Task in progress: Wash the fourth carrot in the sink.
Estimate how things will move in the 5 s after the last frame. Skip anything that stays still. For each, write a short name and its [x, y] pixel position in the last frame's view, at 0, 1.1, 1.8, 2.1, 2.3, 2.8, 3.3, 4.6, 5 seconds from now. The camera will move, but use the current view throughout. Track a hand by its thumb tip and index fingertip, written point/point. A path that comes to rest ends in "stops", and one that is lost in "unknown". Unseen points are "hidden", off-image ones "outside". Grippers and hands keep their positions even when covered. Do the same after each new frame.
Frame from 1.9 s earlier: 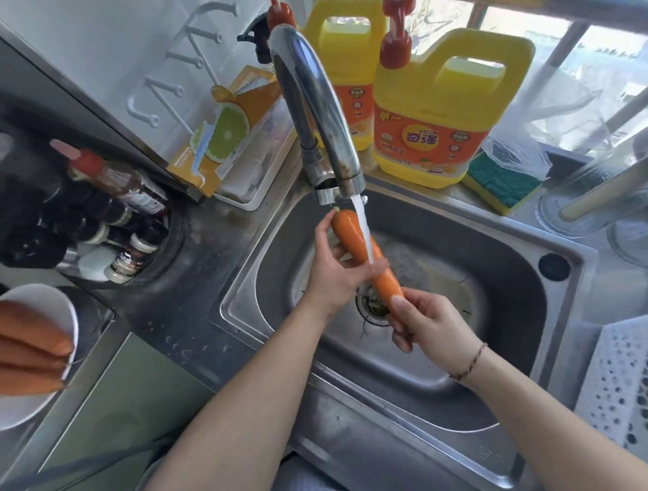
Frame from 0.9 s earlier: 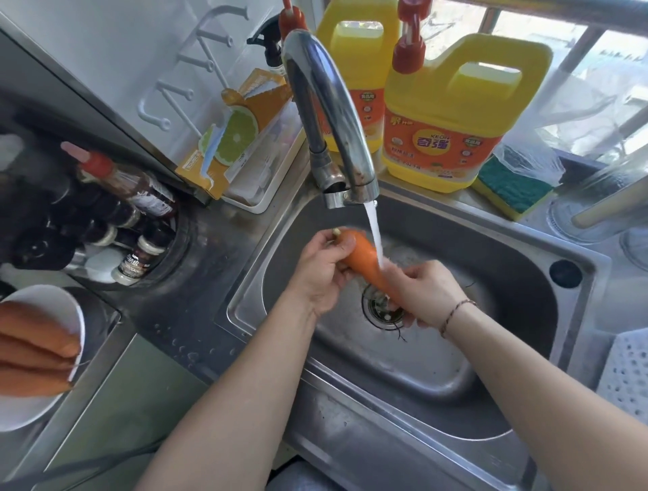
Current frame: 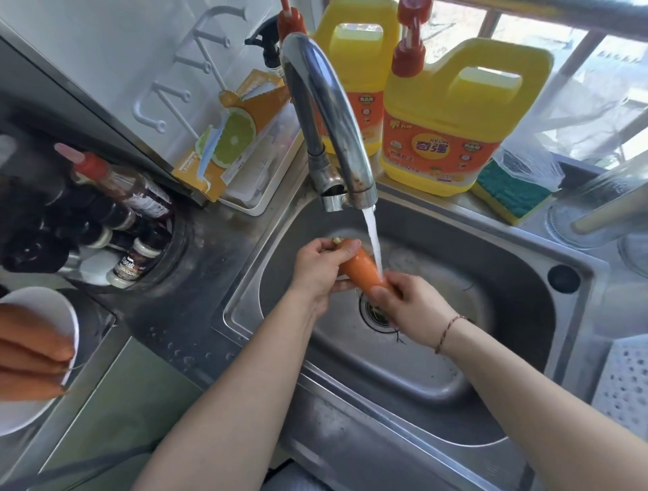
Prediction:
medium orange carrot: [369, 277] [351, 260] [357, 262] [360, 256] [356, 261] [338, 246] [343, 247] [356, 256] [345, 248]
left hand: [358, 245]/[345, 244] [326, 229]/[319, 221] [331, 233]/[327, 206] [349, 241]/[342, 221] [337, 239]/[332, 221] [307, 225]/[303, 212] [301, 212]/[308, 213] [326, 231]/[335, 225] [303, 225]/[315, 212]
right hand: [373, 287]/[372, 297] [373, 288]/[381, 280] [376, 274]/[376, 301] [368, 259]/[377, 296] [369, 273]/[365, 290] [390, 284]/[373, 281] [393, 291]/[386, 269] [359, 271]/[366, 289] [393, 294]/[384, 273]

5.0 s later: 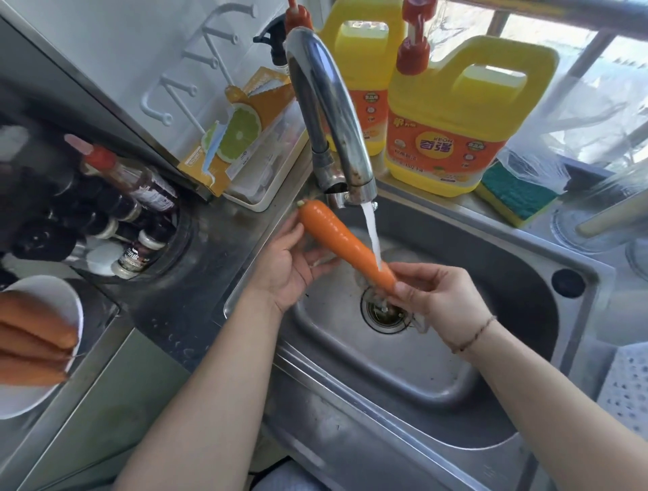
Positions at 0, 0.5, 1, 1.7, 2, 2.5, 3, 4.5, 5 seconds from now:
medium orange carrot: [346, 245] [357, 259] [342, 254] [342, 250] [345, 252] [334, 248] [341, 258] [373, 322] [385, 341]
left hand: [305, 221]/[317, 209] [327, 235]/[326, 210] [311, 221]/[305, 212] [312, 222]/[308, 217] [316, 228]/[314, 215] [293, 229]/[293, 213] [305, 236]/[299, 208] [311, 281]/[299, 318] [316, 314]/[323, 326]
right hand: [393, 292]/[385, 271] [383, 273]/[382, 293] [385, 283]/[380, 278] [378, 278]/[376, 269] [382, 277]/[380, 293] [409, 290]/[398, 278] [400, 284]/[389, 300] [433, 328]/[431, 357] [455, 355]/[450, 345]

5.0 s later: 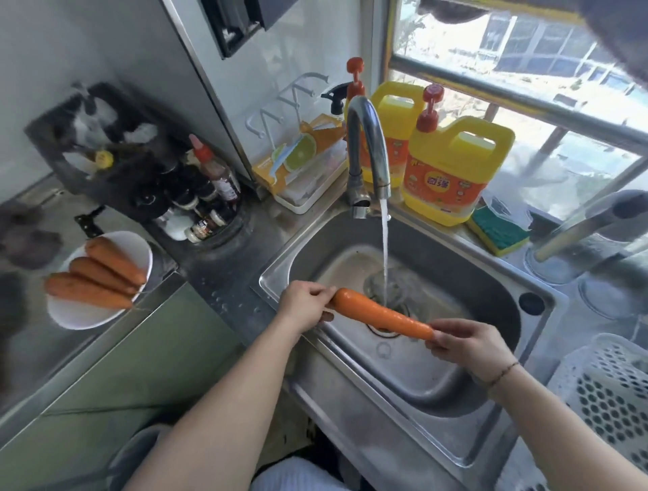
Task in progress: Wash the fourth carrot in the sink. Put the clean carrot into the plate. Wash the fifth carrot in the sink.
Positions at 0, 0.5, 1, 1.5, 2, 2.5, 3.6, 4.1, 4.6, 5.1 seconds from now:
medium orange carrot: [381, 315] [301, 278] [101, 270] [109, 263] [104, 271] stops
large thick orange carrot: hidden outside outside outside outside outside [2, 306] [189, 282] [389, 293] [409, 290]
left hand: [332, 287]/[336, 297] [238, 274]/[237, 267] [48, 264]/[42, 252] [63, 248]/[52, 232] outside outside outside [140, 266]/[148, 264] [342, 247]/[342, 258] [375, 260]/[377, 253]
right hand: [433, 337]/[431, 329] [348, 297]/[348, 285] [131, 290]/[98, 283] [119, 287]/[114, 275] [2, 312]/[5, 308] outside [51, 266]/[51, 272] [191, 296]/[246, 292] [415, 328]/[427, 314] [433, 319]/[436, 334]

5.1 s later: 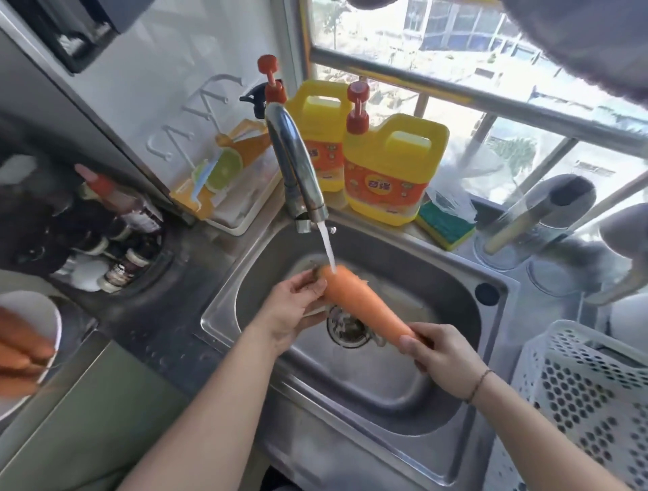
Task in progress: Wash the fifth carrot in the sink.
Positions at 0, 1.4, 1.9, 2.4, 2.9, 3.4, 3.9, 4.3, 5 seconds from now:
large thick orange carrot: [368, 306] [360, 303] [352, 308] [354, 308] [358, 306] [354, 310] [361, 301] [338, 299] [335, 294]
left hand: [326, 281]/[328, 272] [329, 279]/[334, 274] [339, 276]/[335, 278] [342, 278]/[335, 279] [335, 273]/[334, 270] [306, 263]/[327, 265] [324, 267]/[326, 267] [308, 271]/[304, 269] [318, 270]/[311, 267]
right hand: [395, 336]/[401, 351] [382, 337]/[389, 348] [377, 339]/[379, 363] [377, 341]/[383, 361] [380, 339]/[377, 337] [373, 345]/[377, 332] [380, 330]/[389, 309] [345, 308]/[354, 299] [332, 287]/[353, 304]

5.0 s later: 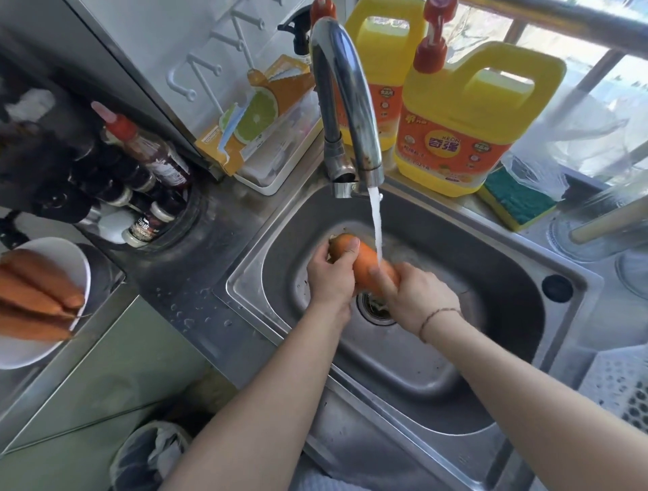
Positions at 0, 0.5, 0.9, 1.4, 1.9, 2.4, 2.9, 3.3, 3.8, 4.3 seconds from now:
large thick orange carrot: [373, 271] [380, 286] [390, 275] [383, 285] [375, 261] [371, 262] [377, 277] [361, 251] [361, 248] [349, 244]
left hand: [355, 242]/[347, 237] [355, 241]/[351, 231] [368, 242]/[368, 232] [349, 231]/[351, 227] [343, 221]/[345, 220] [346, 228]/[344, 226] [330, 227]/[341, 228] [325, 213]/[309, 206] [336, 220]/[328, 211] [316, 206]/[311, 201]
right hand: [372, 264]/[393, 284] [382, 284]/[380, 284] [372, 262]/[390, 293] [381, 275]/[374, 271] [372, 279]/[377, 250] [375, 272]/[370, 247] [385, 263]/[372, 288] [374, 274]/[379, 247] [376, 254]/[372, 251] [392, 266]/[383, 284]

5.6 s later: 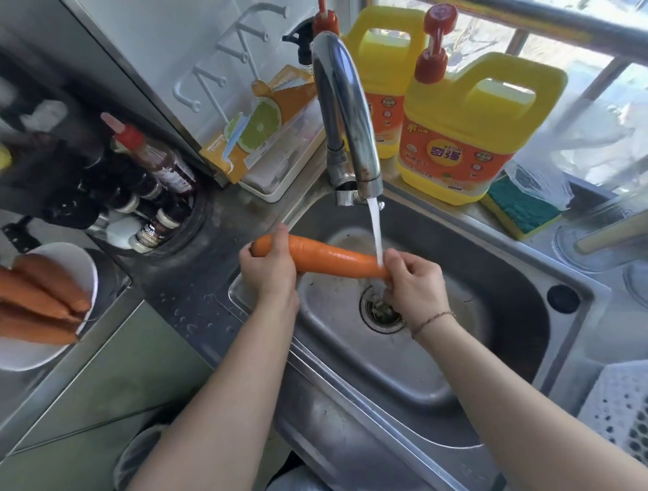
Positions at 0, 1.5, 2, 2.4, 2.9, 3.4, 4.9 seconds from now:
large thick orange carrot: [322, 257] [346, 251] [326, 247] [312, 248] [314, 252] [307, 258] [309, 260]
left hand: [283, 220]/[266, 236] [297, 234]/[302, 230] [269, 228]/[278, 225] [254, 231]/[262, 222] [257, 227]/[269, 237] [250, 231]/[260, 244] [254, 228]/[261, 242]
right hand: [387, 252]/[375, 266] [412, 256]/[403, 260] [392, 256]/[383, 255] [387, 259]/[375, 267] [394, 257]/[384, 267] [373, 273]/[370, 279] [378, 279]/[382, 287]

